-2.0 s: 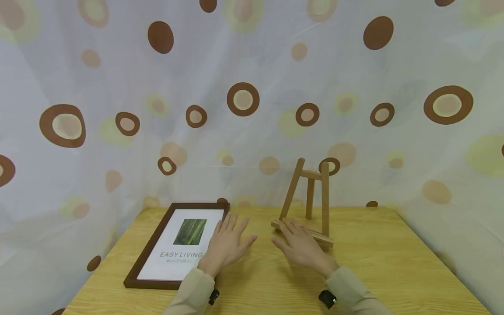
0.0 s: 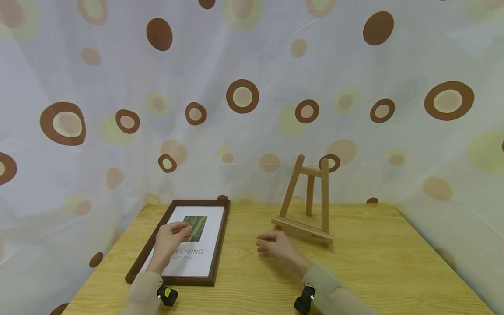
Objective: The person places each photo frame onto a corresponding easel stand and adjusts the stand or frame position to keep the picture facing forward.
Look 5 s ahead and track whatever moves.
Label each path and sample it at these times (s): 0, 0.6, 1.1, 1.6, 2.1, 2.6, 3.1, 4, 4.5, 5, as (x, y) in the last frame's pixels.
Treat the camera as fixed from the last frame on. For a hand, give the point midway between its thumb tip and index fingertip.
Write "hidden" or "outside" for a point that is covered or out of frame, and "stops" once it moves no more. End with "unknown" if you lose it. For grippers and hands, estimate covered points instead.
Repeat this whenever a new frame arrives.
brown photo frame with Easy Living print: (185, 238) (185, 238) (185, 238) (185, 238) (185, 238) (185, 238) (187, 235) (199, 220) (211, 208) (222, 203)
left hand: (199, 223) (171, 223) (162, 232) (152, 237) (151, 243) (153, 247) (155, 249) (166, 241) (180, 231) (191, 231)
right hand: (263, 236) (248, 245) (237, 248) (227, 252) (226, 252) (226, 253) (228, 252) (242, 247) (257, 235) (267, 231)

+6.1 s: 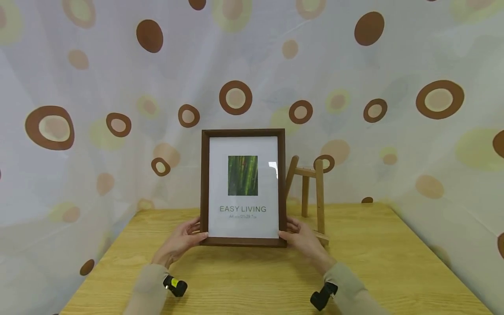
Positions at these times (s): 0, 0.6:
brown photo frame with Easy Living print: (243, 188) (258, 182)
left hand: (215, 222) (228, 215)
right hand: (286, 221) (300, 217)

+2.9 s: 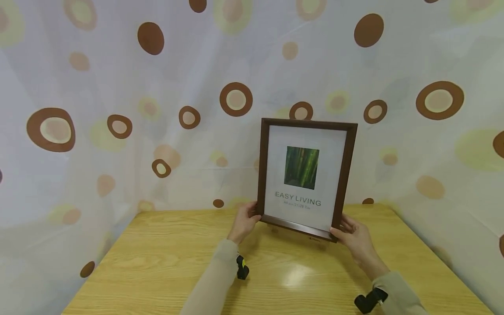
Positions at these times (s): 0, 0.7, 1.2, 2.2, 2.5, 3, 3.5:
brown photo frame with Easy Living print: (301, 180) (304, 180) (303, 181) (285, 179) (280, 179) (274, 178) (269, 178)
small wooden easel stand: (302, 234) (302, 234) (301, 235) (285, 234) (281, 234) (275, 233) (271, 232)
left hand: (265, 206) (270, 207) (270, 209) (257, 215) (254, 215) (249, 216) (243, 215)
right hand: (336, 217) (338, 221) (335, 225) (320, 219) (316, 217) (310, 216) (306, 214)

